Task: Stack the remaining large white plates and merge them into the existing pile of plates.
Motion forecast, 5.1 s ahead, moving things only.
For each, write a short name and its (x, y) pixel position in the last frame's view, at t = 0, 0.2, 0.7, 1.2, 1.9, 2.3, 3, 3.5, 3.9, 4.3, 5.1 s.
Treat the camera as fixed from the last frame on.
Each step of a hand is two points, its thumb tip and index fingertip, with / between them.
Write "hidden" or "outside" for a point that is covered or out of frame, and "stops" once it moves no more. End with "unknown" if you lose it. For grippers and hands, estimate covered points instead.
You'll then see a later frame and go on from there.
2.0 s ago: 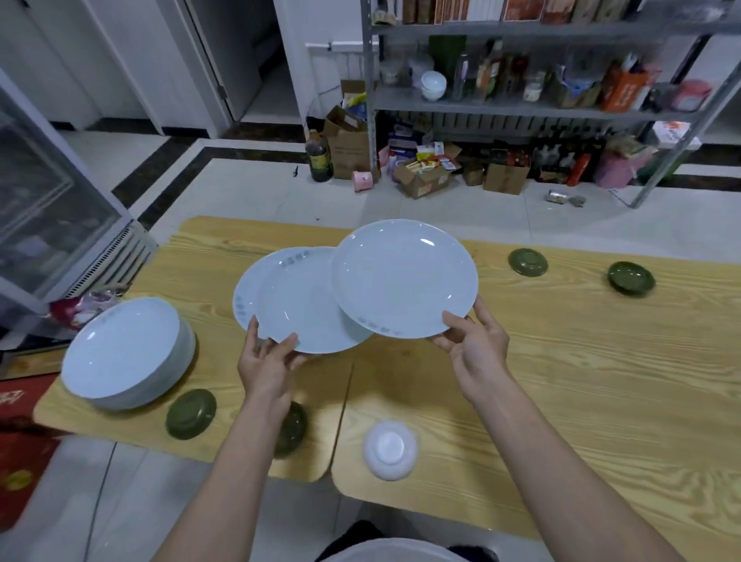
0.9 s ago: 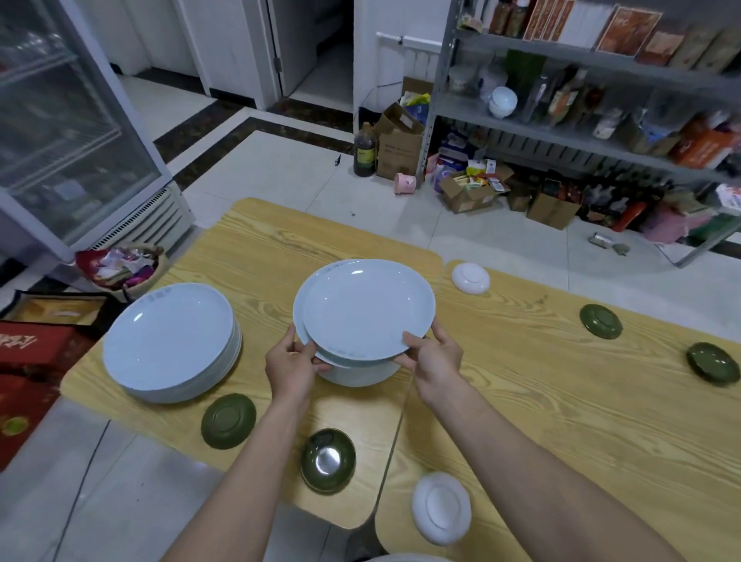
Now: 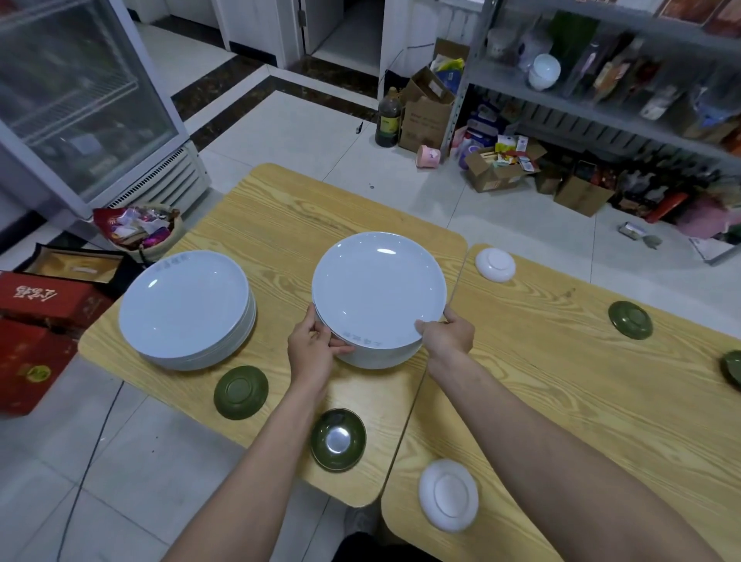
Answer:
large white plate: (380, 290) (378, 288) (362, 271) stops
left hand: (326, 325)/(310, 300) (327, 324)/(323, 292) (455, 353)/(450, 313) outside outside outside outside outside outside outside outside
right hand: (417, 323)/(437, 303) (413, 324)/(435, 302) (478, 381)/(493, 327) outside outside outside outside outside outside outside outside

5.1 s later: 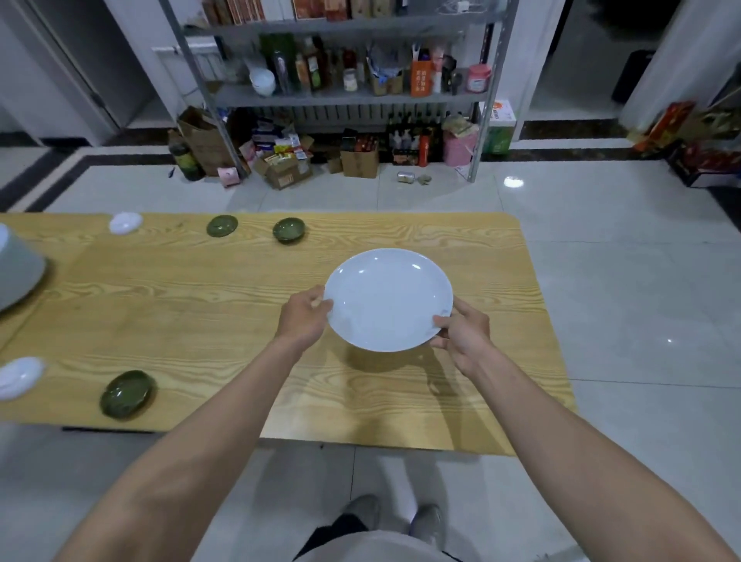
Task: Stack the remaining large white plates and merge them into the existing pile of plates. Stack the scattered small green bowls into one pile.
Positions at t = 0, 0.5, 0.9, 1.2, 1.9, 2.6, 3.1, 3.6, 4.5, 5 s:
large white plate: (388, 299) (292, 295) (161, 307) (88, 321) outside outside outside outside outside outside
left hand: (330, 299)/(344, 288) (232, 310)/(208, 280) (57, 335)/(32, 307) outside outside outside outside outside outside (19, 252)/(29, 224)
right hand: (431, 323)/(439, 297) (325, 318)/(338, 286) (177, 332)/(197, 297) (91, 342)/(120, 310) outside outside outside outside outside (52, 261)/(74, 221)

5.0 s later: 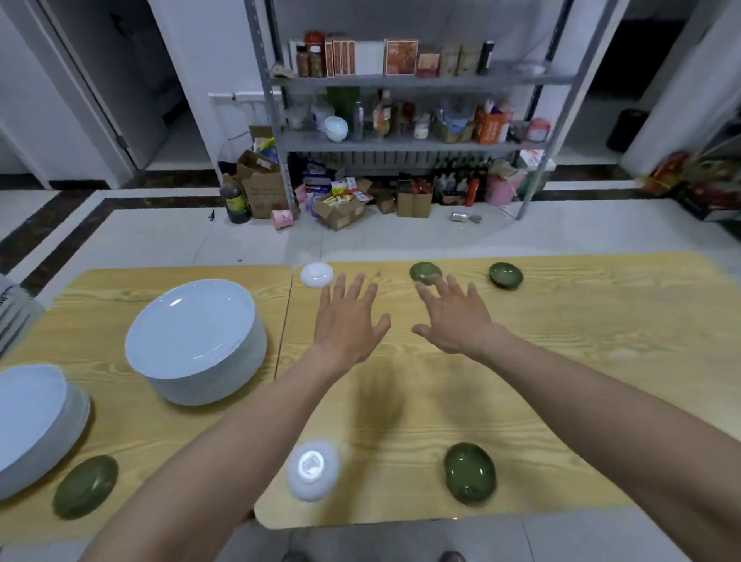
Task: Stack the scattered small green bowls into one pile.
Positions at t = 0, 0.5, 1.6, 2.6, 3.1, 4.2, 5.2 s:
small green bowl: (425, 272) (425, 272) (429, 276) (429, 275) (437, 304) (512, 287) (592, 295)
left hand: (388, 314)/(372, 282) (477, 303)/(455, 272) (434, 258)/(425, 261) (432, 272)/(418, 263) (427, 294)/(425, 288) (489, 278)/(480, 262) (556, 296)/(541, 276)
right hand: (411, 322)/(419, 277) (489, 311)/(492, 267) (450, 262)/(454, 265) (437, 272)/(453, 265) (462, 296)/(455, 290) (533, 288)/(539, 278) (637, 304)/(638, 293)

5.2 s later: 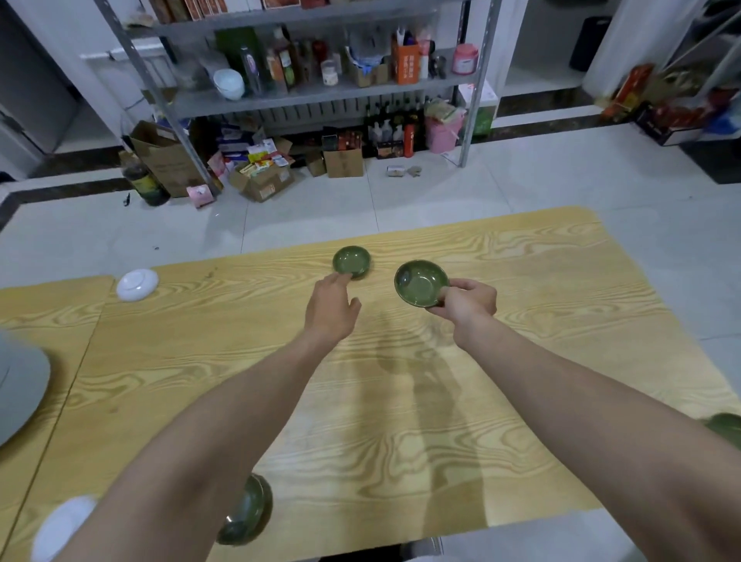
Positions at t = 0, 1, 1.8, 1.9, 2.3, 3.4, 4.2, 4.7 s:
small green bowl: (420, 283) (396, 271) (387, 327) (386, 349) (382, 425) (350, 445) (336, 460) (336, 460)
small green bowl: (351, 262) (353, 266) (354, 344) (354, 369) (353, 440) (348, 460) hidden hidden
left hand: (355, 297)/(345, 271) (338, 279)/(334, 261) (338, 359)/(331, 335) (338, 385)/(330, 361) (336, 455)/(329, 433) (324, 465)/(325, 450) (313, 442)/(303, 417) (184, 478)/(164, 431)
right hand: (436, 300)/(445, 285) (408, 282)/(414, 270) (403, 343)/(409, 324) (405, 366)/(410, 346) (402, 444)/(406, 419) (368, 456)/(374, 444) (352, 424)/(358, 396) (218, 479)/(205, 417)

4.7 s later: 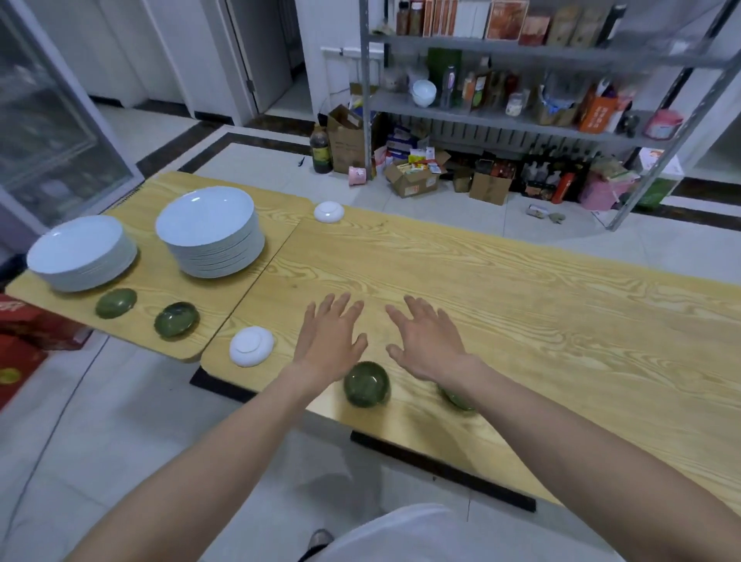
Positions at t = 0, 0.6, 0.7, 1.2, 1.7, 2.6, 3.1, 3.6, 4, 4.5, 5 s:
small green bowl: (116, 304) (116, 304) (116, 304) (116, 304) (116, 304) (119, 306) (119, 303) (127, 308) (131, 299) (178, 284) (213, 299)
left hand: (365, 330)/(359, 295) (204, 337)/(197, 305) (181, 341)/(173, 308) (97, 326)/(84, 300) (97, 304)/(85, 286) (103, 301)/(82, 303) (95, 303)/(85, 299) (102, 316)/(100, 311) (103, 306)/(101, 300) (136, 304)/(133, 289) (156, 325)/(158, 304)
right hand: (386, 341)/(388, 298) (226, 341)/(228, 300) (203, 345)/(205, 303) (119, 326)/(115, 291) (107, 300)/(107, 273) (109, 298)/(121, 288) (99, 299)/(119, 282) (125, 299)/(120, 294) (124, 292)/(135, 281) (174, 285)/(183, 274) (202, 306)/(217, 295)

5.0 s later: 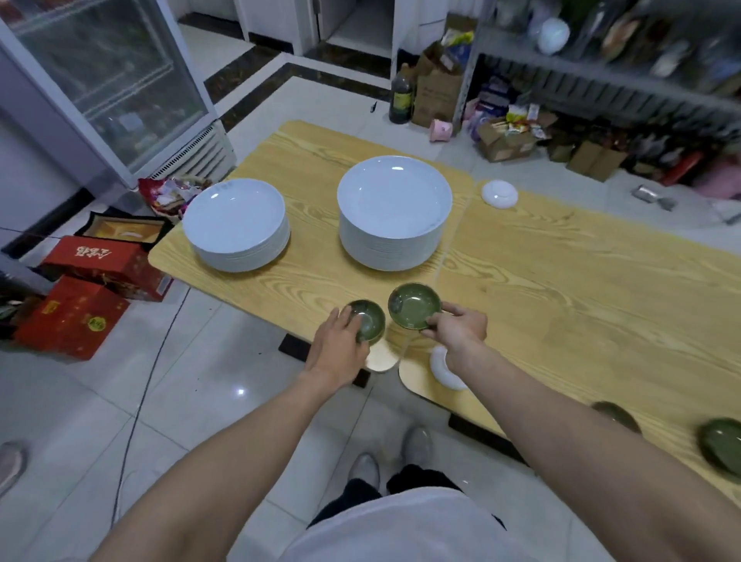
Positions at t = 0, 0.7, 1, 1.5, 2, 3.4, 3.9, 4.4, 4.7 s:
small green bowl: (415, 306) (438, 317) (440, 312) (450, 294) (526, 322) outside outside outside outside
small green bowl: (364, 321) (363, 324) (363, 323) (390, 314) (465, 338) (738, 449) (724, 448) (726, 457) (729, 461)
left hand: (365, 336)/(357, 307) (356, 335)/(343, 325) (355, 342)/(346, 324) (377, 334)/(377, 308) (447, 353)/(451, 327) (719, 453)/(715, 415) (717, 451)/(710, 420) (713, 453)/(702, 426) (713, 455)/(705, 428)
right hand: (429, 323)/(437, 307) (453, 332)/(461, 315) (455, 329)/(462, 311) (462, 315)/(473, 299) (535, 349)/(555, 336) outside outside outside outside

